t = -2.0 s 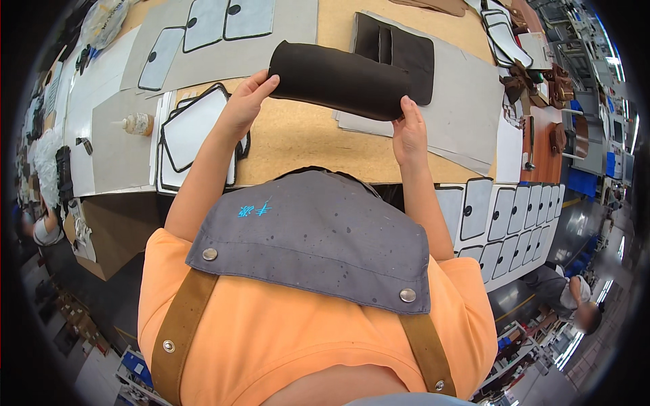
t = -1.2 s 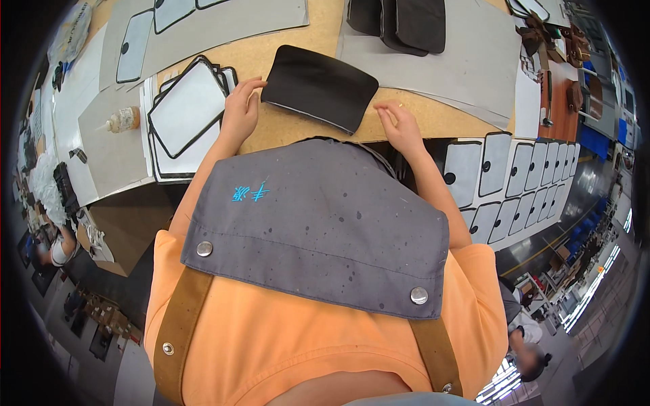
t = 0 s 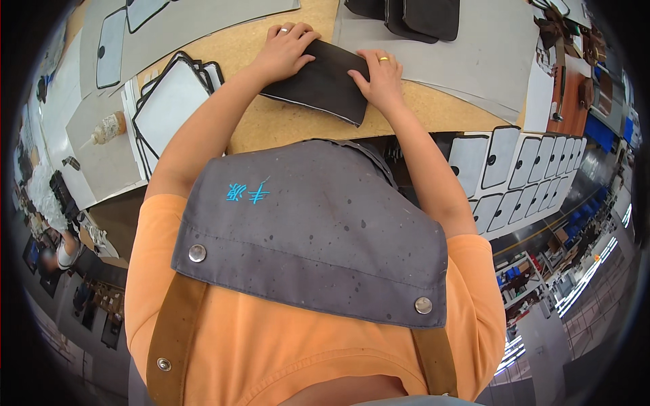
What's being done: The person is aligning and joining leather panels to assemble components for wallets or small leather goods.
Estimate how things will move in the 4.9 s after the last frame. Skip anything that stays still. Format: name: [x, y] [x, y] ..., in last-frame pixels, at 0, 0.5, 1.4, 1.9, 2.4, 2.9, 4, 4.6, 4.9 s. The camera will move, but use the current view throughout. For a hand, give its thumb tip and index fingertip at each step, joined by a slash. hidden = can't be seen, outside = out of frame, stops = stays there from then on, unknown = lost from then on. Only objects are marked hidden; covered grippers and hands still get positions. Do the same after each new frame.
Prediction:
dark leather panel: [317, 80] [309, 92] [311, 91] [316, 90] [317, 82] [321, 52] outside stops
dark leather panel with pale gray backing: outside outside outside outside outside outside outside [154, 61] [148, 207]
left hand: [309, 55]/[316, 35] [313, 51]/[313, 46] [324, 51]/[322, 51] [324, 49]/[321, 48] [280, 33]/[279, 34] [265, 17]/[271, 11] outside [281, 53]/[279, 33] [310, 82]/[311, 53]
right hand: [354, 72]/[360, 52] [335, 59]/[335, 50] [328, 56]/[333, 57] [371, 76]/[374, 79] [377, 70]/[378, 74] [371, 52]/[373, 45] [480, 67]/[483, 63] [339, 61]/[340, 40] [339, 49]/[324, 47]

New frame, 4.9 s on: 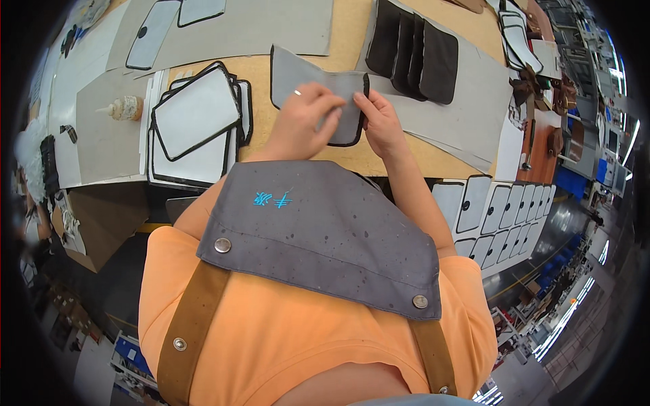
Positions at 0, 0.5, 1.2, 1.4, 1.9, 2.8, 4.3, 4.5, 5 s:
dark leather panel with pale gray backing: [319, 96] [363, 128] [367, 141] [364, 150] [362, 161] [361, 140] [351, 104] [374, 94] [456, 90]
white panel with black border: [197, 112] [197, 112] [197, 112] [197, 112] [197, 112] [197, 112] [196, 113] [198, 112] [320, 86]
left hand: [333, 116]/[340, 92] [357, 96]/[355, 87] [362, 104]/[361, 101] [359, 104]/[355, 101] [366, 115]/[360, 114] [366, 112]/[360, 106] [227, 134]/[219, 114] [224, 134]/[224, 120] [263, 108]/[276, 110]
right hand: [358, 95]/[345, 92] [375, 105]/[379, 91] [372, 102]/[377, 101] [373, 103]/[381, 102] [383, 99]/[378, 105] [392, 104]/[388, 109] [387, 115]/[382, 103] [413, 115]/[409, 101] [481, 125]/[485, 114]

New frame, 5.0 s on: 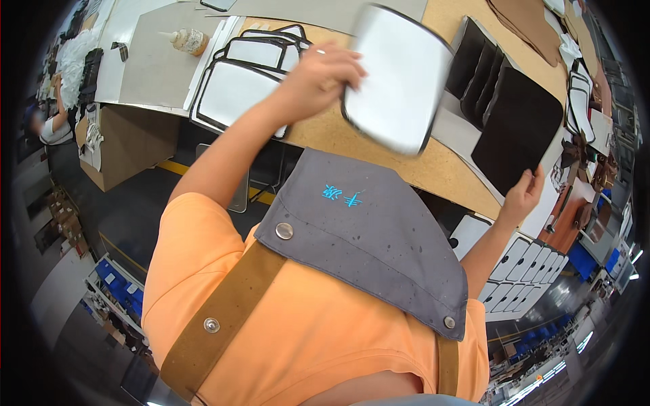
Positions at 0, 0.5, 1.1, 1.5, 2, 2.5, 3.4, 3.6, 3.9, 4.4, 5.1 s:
dark leather panel with pale gray backing: [517, 130] [443, 164] [392, 139] [395, 132] stops
white panel with black border: [396, 80] [365, 161] stops
left hand: [336, 80]/[349, 87] [383, 69]/[400, 68] [360, 104]/[362, 103] [363, 101]/[359, 93] [365, 102]/[366, 92] [367, 101]/[368, 90] [360, 105]/[372, 92] [362, 104]/[378, 89] [365, 106]/[381, 90] [381, 120]/[394, 102] [398, 131]/[416, 117]
right hand: [529, 172]/[535, 162] [474, 181]/[467, 167] [437, 141]/[436, 135] [437, 134]/[436, 130] [438, 137]/[438, 133] [439, 138]/[438, 134] [435, 137]/[433, 134] [434, 136]/[432, 134] [433, 133]/[430, 132] [428, 133]/[426, 133] [433, 147]/[427, 154]

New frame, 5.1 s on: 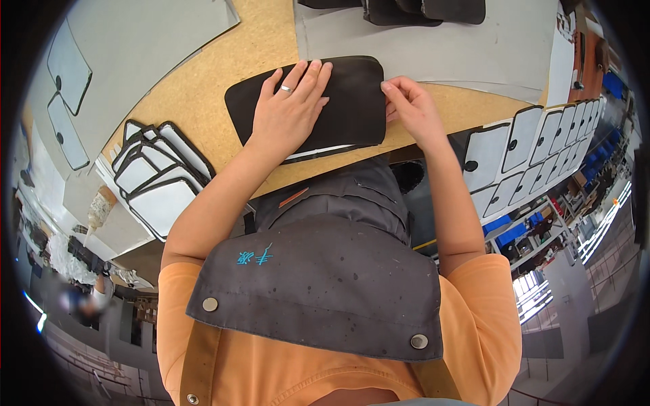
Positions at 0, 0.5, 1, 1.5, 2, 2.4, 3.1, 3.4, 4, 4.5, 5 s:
dark leather panel with pale gray backing: [313, 107] [312, 105] [310, 103] [310, 103] [310, 103] [308, 107] [311, 110] [315, 114] [320, 114] [318, 118] [289, 123]
left hand: [322, 99]/[329, 66] [326, 94]/[337, 61] [348, 108]/[361, 72] [352, 95]/[367, 65] [350, 94]/[366, 70] [342, 95]/[338, 59] [261, 126]/[247, 96] [247, 128]/[246, 96] [273, 131]/[273, 92] [272, 144]/[258, 109] [287, 75]/[288, 34]
right hand: [380, 85]/[379, 94] [376, 83]/[371, 90] [370, 82]/[368, 89] [367, 84]/[368, 92] [367, 84]/[368, 86] [377, 85]/[377, 88] [403, 85]/[401, 89] [404, 88]/[403, 92] [398, 89]/[397, 93] [396, 84]/[394, 88] [354, 73]/[359, 64]

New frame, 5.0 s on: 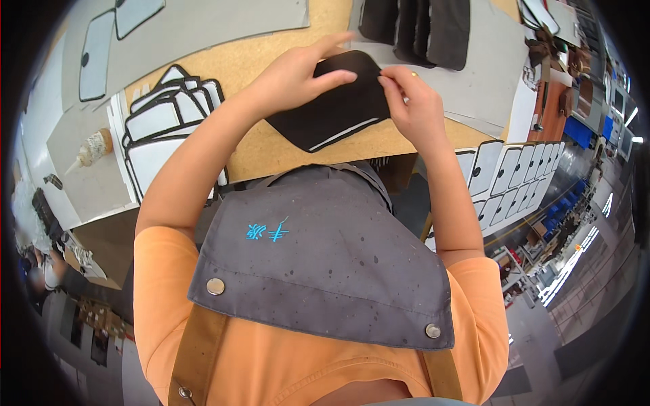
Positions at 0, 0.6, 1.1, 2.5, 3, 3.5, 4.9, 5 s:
dark leather panel with pale gray backing: [330, 104] [322, 56] [300, 137] [317, 142] [318, 142] [319, 142] [324, 138] [323, 139]
white panel with black border: [342, 133] [310, 83] [314, 69] [311, 98] stops
left hand: [344, 68]/[350, 44] [262, 62]/[234, 27] [296, 54]/[287, 48] [277, 124]/[272, 117] [275, 126]/[276, 113] [274, 126]/[277, 111] [298, 139]/[296, 114] [306, 143]/[305, 119]
right hand: [384, 80]/[387, 76] [345, 77]/[339, 73] [323, 154]/[324, 145] [323, 120]/[326, 118] [323, 122]/[327, 118] [322, 119]/[325, 115] stops

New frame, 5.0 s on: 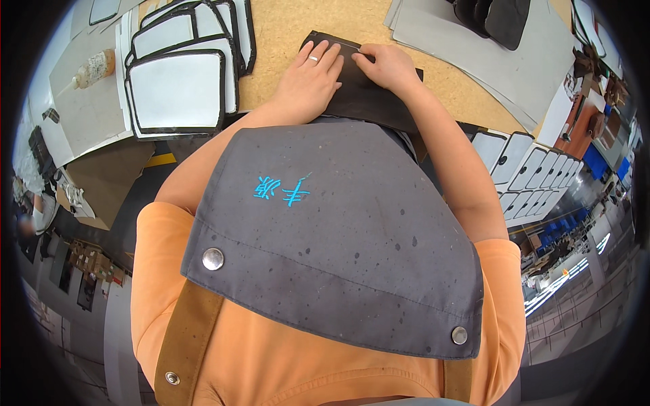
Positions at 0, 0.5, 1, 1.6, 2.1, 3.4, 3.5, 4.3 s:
left hand: [336, 82]/[339, 57] [324, 76]/[326, 53] [339, 86]/[343, 57] [335, 82]/[335, 56] [346, 81]/[359, 54] [370, 96]/[387, 74] [370, 96]/[387, 74] [378, 96]/[398, 74]
right hand: [355, 58]/[361, 59] [355, 58]/[361, 60] [354, 65]/[362, 64] [398, 88]/[397, 86] [395, 85]/[397, 87] [404, 82]/[406, 85] [405, 82]/[406, 84] [403, 81]/[400, 84]

